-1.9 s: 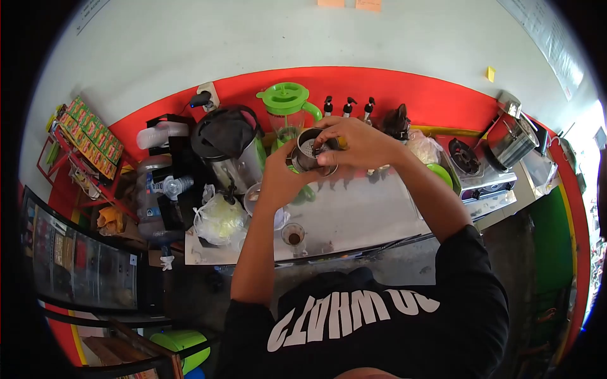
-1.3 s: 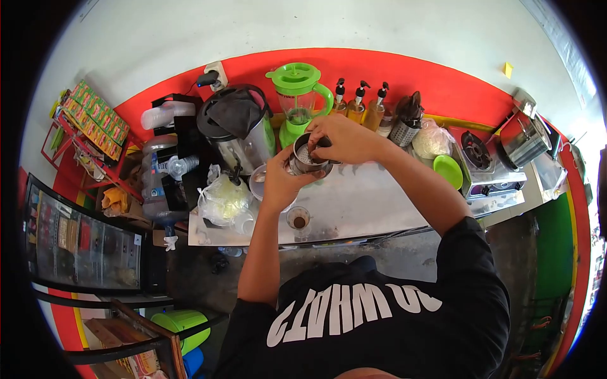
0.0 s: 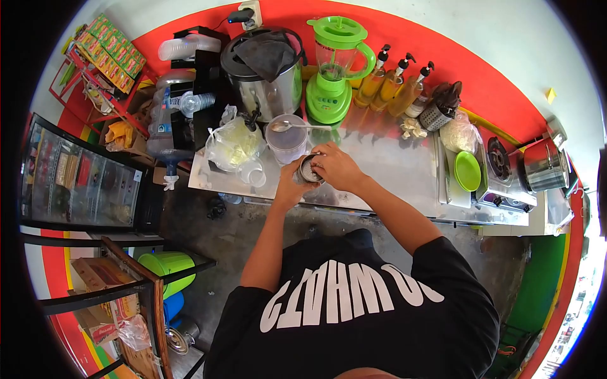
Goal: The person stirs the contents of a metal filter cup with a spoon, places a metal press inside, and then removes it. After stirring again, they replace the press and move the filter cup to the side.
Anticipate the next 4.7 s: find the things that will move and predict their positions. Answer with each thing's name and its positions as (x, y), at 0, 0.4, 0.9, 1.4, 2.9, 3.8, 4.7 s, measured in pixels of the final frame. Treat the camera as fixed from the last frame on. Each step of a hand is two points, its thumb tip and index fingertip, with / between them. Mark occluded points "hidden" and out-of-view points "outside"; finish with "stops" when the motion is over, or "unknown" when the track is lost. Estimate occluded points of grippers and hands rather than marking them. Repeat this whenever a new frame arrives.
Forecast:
round metal filter press: (311, 170) (311, 175) (309, 173) (308, 173) (328, 167) (328, 145) (285, 142)
left hand: (321, 188)/(312, 159) (318, 191)/(307, 165) (319, 188)/(309, 165) (318, 188)/(309, 166) (312, 189)/(300, 164) (310, 190)/(304, 161) (311, 191)/(307, 160)
right hand: (315, 170)/(315, 167) (315, 176)/(314, 173) (314, 173)/(313, 170) (312, 175)/(314, 172) (322, 169)/(320, 168) (314, 148)/(316, 144) (318, 133)/(313, 122)

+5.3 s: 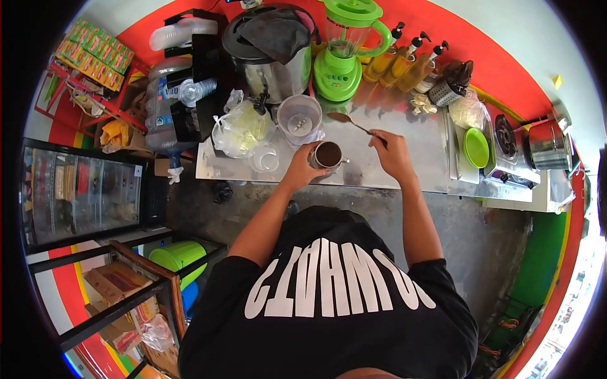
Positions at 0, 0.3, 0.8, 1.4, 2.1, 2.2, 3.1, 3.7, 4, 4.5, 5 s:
long metal spoon: (358, 126) (352, 153) (338, 160) (334, 161) (336, 159) (336, 157) (335, 157) (332, 161) (336, 155) (339, 164) (335, 154)
right hand: (376, 138)/(371, 134) (370, 159)/(367, 154) (339, 165)/(340, 160) (336, 173)/(337, 168) (339, 171)/(338, 165) (338, 168)/(338, 161) (335, 173)/(337, 168) (334, 171)/(333, 166) (339, 165)/(338, 159) (343, 169)/(342, 165) (340, 168)/(337, 161)

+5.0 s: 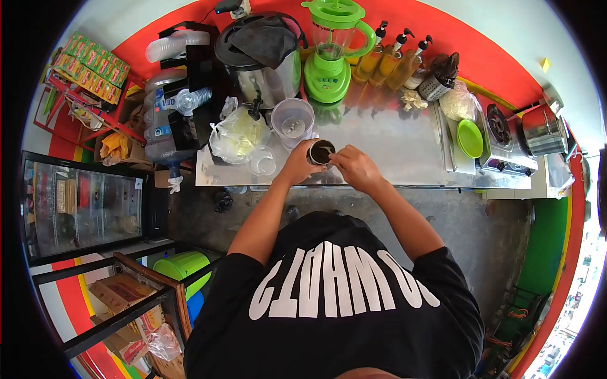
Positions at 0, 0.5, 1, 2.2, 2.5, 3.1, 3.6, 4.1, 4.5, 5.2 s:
metal filter cup: (322, 153) (332, 154) (356, 148) stops
long metal spoon: (329, 153) (341, 156) (375, 155) (377, 149) (374, 150) (375, 154) (375, 152) (371, 157) (363, 157) (373, 155)
left hand: (326, 170)/(321, 141) (340, 170)/(331, 143) (362, 166)/(355, 137) stops
right hand: (334, 165)/(332, 159) (344, 165)/(343, 159) (375, 157)/(373, 154) (377, 153)/(374, 150) (374, 151)/(372, 150) (376, 161)/(374, 157) (375, 152)/(374, 150) (371, 159)/(369, 157) (369, 166)/(367, 162) (377, 163)/(375, 159)

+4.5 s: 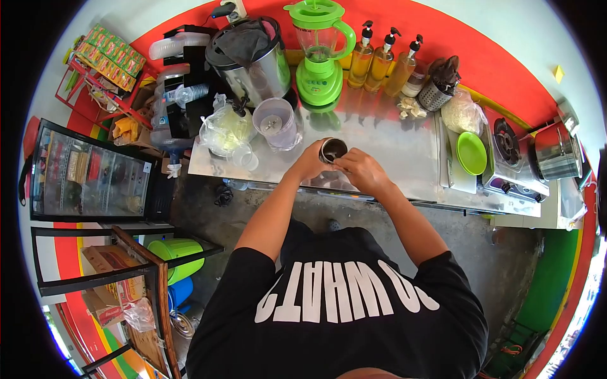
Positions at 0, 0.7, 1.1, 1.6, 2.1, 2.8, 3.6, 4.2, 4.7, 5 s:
long metal spoon: (334, 158) (343, 157) (345, 155) (338, 157) (341, 153) (350, 157) (332, 161) (340, 159) (332, 163) (347, 156)
right hand: (340, 168)/(337, 164) (347, 166)/(344, 161) (343, 157)/(341, 156) (341, 165)/(338, 160) (343, 164)/(343, 165) (350, 158)/(352, 156) (337, 170)/(335, 165) (343, 172)/(342, 171) (339, 170)/(335, 165) (347, 162)/(344, 156)

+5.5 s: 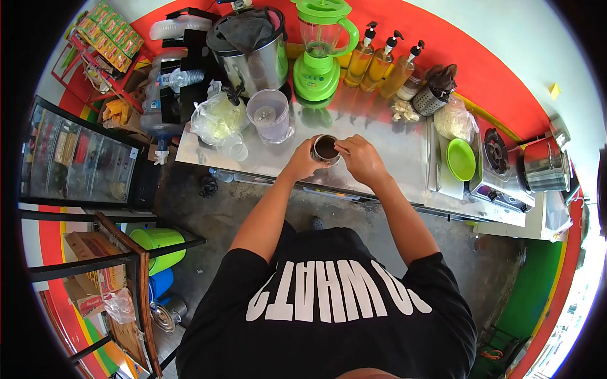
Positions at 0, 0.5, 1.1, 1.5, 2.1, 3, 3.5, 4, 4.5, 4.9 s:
long metal spoon: (339, 147) (342, 144) (345, 144) (339, 145) (335, 153) (335, 147) (330, 151) (324, 154) (325, 159) (332, 150)
right hand: (338, 150)/(336, 146) (342, 145)/(341, 142) (345, 142)/(343, 142) (340, 147)/(338, 143) (338, 158)/(335, 154) (333, 145)/(334, 145) (327, 150)/(330, 155) (327, 164)/(324, 159) (329, 168)/(327, 163) (335, 155)/(332, 151)

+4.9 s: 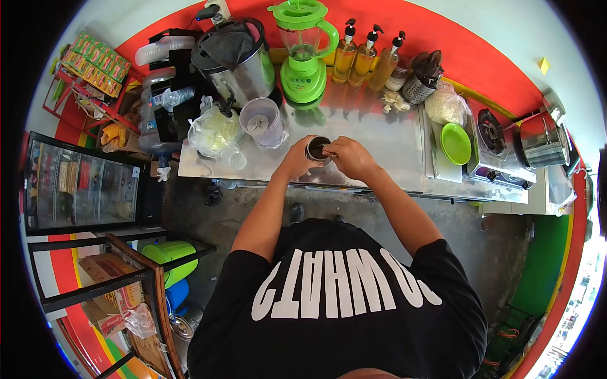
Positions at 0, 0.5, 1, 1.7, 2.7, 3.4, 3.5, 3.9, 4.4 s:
long metal spoon: (325, 151) (330, 146) (333, 143) (328, 150) (330, 146) (333, 142) (331, 148) (333, 152) (342, 149)
right hand: (328, 155)/(326, 151) (327, 148)/(327, 145) (330, 146)/(328, 144) (326, 153)/(325, 150) (329, 147)/(327, 144) (330, 144)/(330, 142) (330, 151)/(330, 149) (332, 153)/(330, 150) (340, 149)/(339, 147)

